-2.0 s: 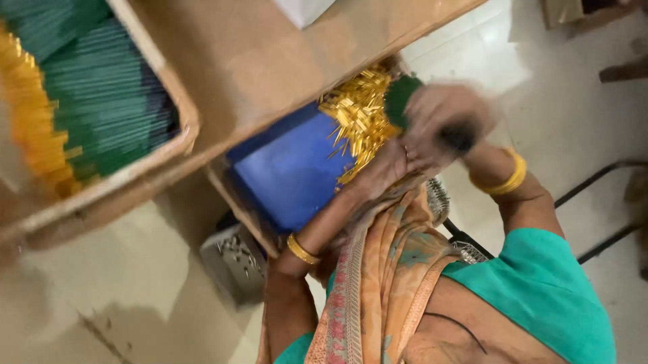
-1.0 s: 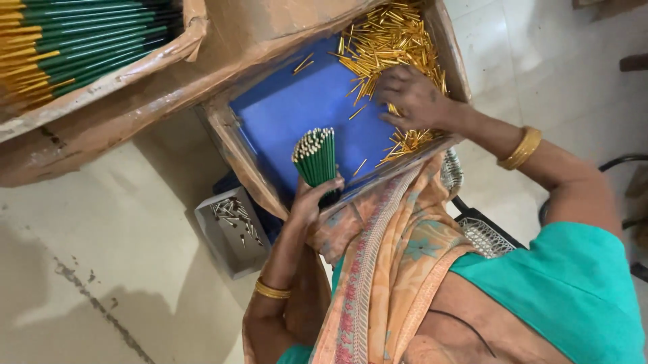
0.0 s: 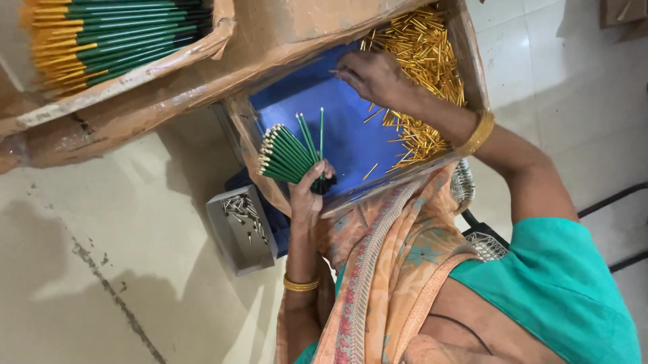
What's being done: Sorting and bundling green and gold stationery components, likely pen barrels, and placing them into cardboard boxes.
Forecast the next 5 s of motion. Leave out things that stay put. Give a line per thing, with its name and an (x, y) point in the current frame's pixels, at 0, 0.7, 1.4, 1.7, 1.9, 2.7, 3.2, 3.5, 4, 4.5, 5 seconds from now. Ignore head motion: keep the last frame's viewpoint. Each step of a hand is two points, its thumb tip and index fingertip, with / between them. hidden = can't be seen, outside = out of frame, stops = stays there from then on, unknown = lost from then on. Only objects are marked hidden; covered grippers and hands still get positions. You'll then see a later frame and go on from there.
bundle of green brush handles: (294, 162) (307, 166) (306, 162) (299, 159) (299, 164) (305, 164) (295, 168) (291, 168) (315, 167) (300, 168) (291, 169)
green brush handle: (322, 136) (348, 146) (336, 145) (336, 145) (336, 145) (336, 145) (336, 145) (336, 145) (336, 145) hidden hidden
green brush handle: hidden hidden hidden (320, 139) (328, 142) (357, 163) stops
green brush handle: hidden hidden hidden hidden hidden hidden (320, 147) (324, 145) (338, 147) hidden hidden
gold metal ferrule: (335, 72) (352, 112) (330, 111) stops
gold metal ferrule: hidden hidden hidden (338, 90) (338, 108) (366, 125) stops
gold metal ferrule: hidden hidden hidden hidden hidden hidden hidden (339, 111) (344, 126) hidden hidden
left hand: (321, 165)/(321, 161) (336, 175)/(336, 164) (328, 167)/(317, 159) (328, 163)/(323, 156) (329, 170)/(326, 160) (329, 172)/(320, 164) (324, 170)/(318, 162) (318, 170)/(317, 163) (331, 170)/(325, 163) (327, 173)/(318, 166) (321, 170)/(313, 162)
right hand: (345, 78)/(344, 69) (357, 98)/(353, 101) (336, 101)/(339, 79) (337, 87)/(338, 84) (341, 95)/(339, 100) (356, 77)/(359, 69) (361, 71)/(359, 65) (344, 99)/(342, 102) (344, 112)/(346, 115) (360, 62)/(350, 47) (347, 64)/(339, 46)

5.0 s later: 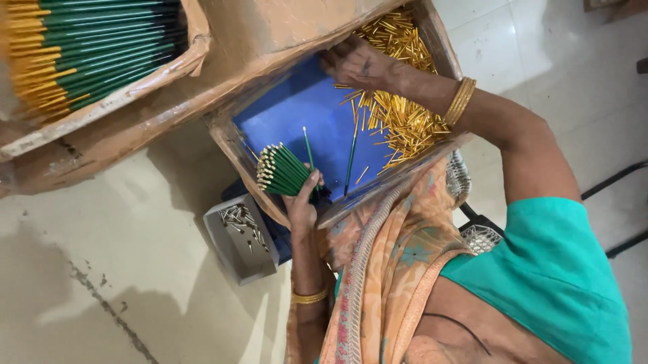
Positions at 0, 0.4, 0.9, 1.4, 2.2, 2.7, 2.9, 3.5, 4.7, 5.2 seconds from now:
bundle of green brush handles: (286, 174) (280, 171) (277, 171) (282, 168) (299, 177) (288, 176) (294, 176) (292, 174) (299, 180) (298, 183)
green brush handle: (309, 150) (304, 144) (301, 144) (313, 143) (333, 160) stops
green brush handle: hidden hidden hidden hidden hidden (313, 158) (323, 162) (333, 155) stops
gold metal ferrule: hidden hidden hidden (325, 97) (336, 121) stops
gold metal ferrule: hidden hidden hidden hidden hidden (319, 114) (324, 130) (333, 116) stops
left hand: (315, 173)/(307, 165) (308, 170)/(304, 164) (306, 166)/(301, 160) (312, 167)/(309, 162) (321, 176)/(312, 177) (321, 180)/(316, 173) (327, 182)/(323, 172) (320, 177)/(308, 172) (322, 188)/(313, 183) (322, 187)/(315, 180)
right hand: (334, 66)/(325, 48) (347, 68)/(329, 62) (344, 68)/(340, 67) (330, 87)/(328, 87) (328, 109)/(331, 107) (320, 103)/(319, 104) (324, 114)/(321, 119) (338, 86)/(337, 75) (353, 91)/(347, 84) (361, 108)/(361, 109)

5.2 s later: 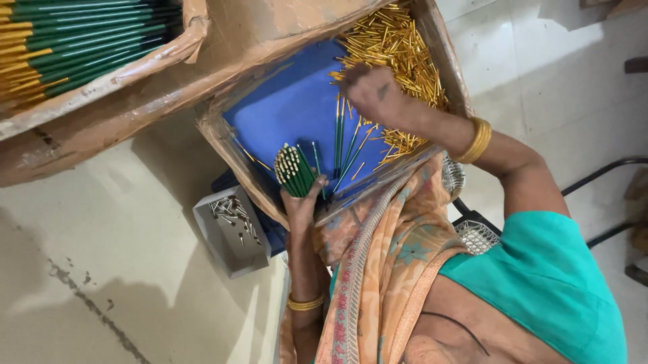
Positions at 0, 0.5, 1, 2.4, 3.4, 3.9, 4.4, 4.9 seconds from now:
bundle of green brush handles: (297, 173) (283, 168) (290, 154) (295, 164) (278, 169) (279, 164) (287, 168) (285, 162)
green brush handle: (317, 160) (315, 155) (323, 143) hidden hidden hidden hidden hidden
left hand: (321, 178)/(314, 170) (315, 172)/(309, 165) (322, 158)/(318, 151) (327, 167)/(320, 161) (308, 168)/(297, 163) (313, 166)/(309, 159) (313, 168)/(303, 166) (319, 168)/(313, 159)
right hand: (362, 97)/(362, 98) (347, 70)/(344, 60) (356, 64)/(352, 62) (337, 91)/(334, 88) (308, 84)/(307, 75) (324, 103)/(320, 109) (341, 96)/(329, 86) (327, 108)/(322, 113)

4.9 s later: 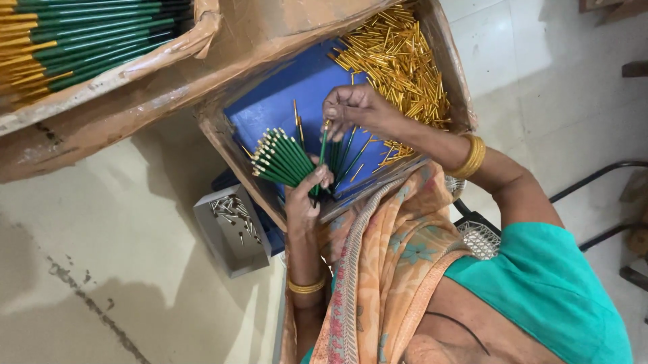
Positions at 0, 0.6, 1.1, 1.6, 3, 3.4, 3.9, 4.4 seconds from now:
bundle of green brush handles: (287, 163) (304, 163) (306, 177) (315, 168) (303, 160) (298, 164) (277, 162) (281, 160)
left hand: (321, 169)/(315, 160) (331, 170)/(323, 158) (336, 171)/(327, 164) (334, 168)/(324, 159) (333, 172)/(329, 162) (322, 166)/(312, 162) (310, 166)/(303, 157) (314, 165)/(313, 161)
right hand: (330, 109)/(325, 114) (334, 125)/(336, 130) (340, 108)/(338, 116) (335, 124)/(338, 129) (339, 110)/(337, 111) (312, 90)/(308, 75) (315, 98)/(315, 99) (325, 119)/(324, 122)

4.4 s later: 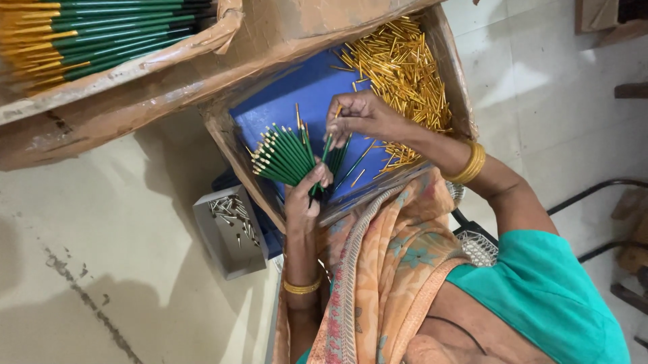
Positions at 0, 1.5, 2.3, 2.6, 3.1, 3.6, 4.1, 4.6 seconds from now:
bundle of green brush handles: (288, 161) (314, 175) (295, 159) (295, 159) (290, 173) (295, 160) (295, 161) (301, 173)
right hand: (334, 122)/(332, 125) (331, 112)/(343, 119) (340, 101)/(337, 103) (339, 117)/(338, 116) (357, 57)/(360, 61) (341, 102)/(337, 104) (346, 107)/(344, 110) (344, 67)/(349, 70)

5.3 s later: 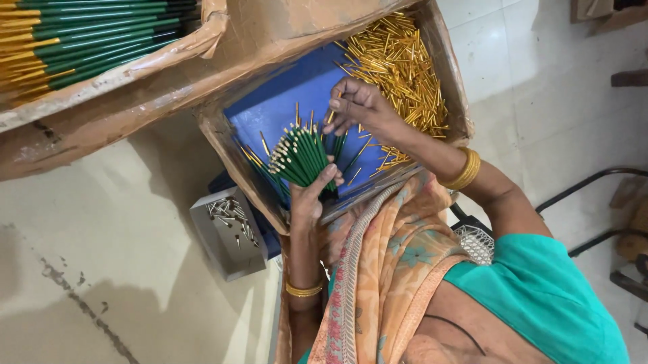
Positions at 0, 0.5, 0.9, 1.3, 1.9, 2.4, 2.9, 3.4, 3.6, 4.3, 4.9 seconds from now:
bundle of green brush handles: (303, 160) (297, 159) (293, 159) (304, 173) (290, 158) (321, 168) (278, 165) (276, 161) (272, 160) (297, 165) (276, 165)
left hand: (333, 167)/(328, 159) (329, 162)/(324, 158) (324, 165)/(322, 159) (323, 178)/(314, 173) (319, 166)/(318, 158) (327, 173)/(315, 160) (304, 168)/(297, 160) (303, 168)/(298, 165) (305, 168)/(300, 160) (318, 167)/(311, 160) (306, 167)/(298, 154)
right hand: (335, 102)/(333, 104) (340, 97)/(338, 101) (341, 108)/(342, 109) (345, 89)/(348, 86) (337, 100)/(336, 103) (332, 107)/(333, 108) (340, 59)/(343, 63) (330, 55)/(320, 42) (317, 80)/(316, 72) (327, 117)/(329, 122) (333, 75)/(336, 66)

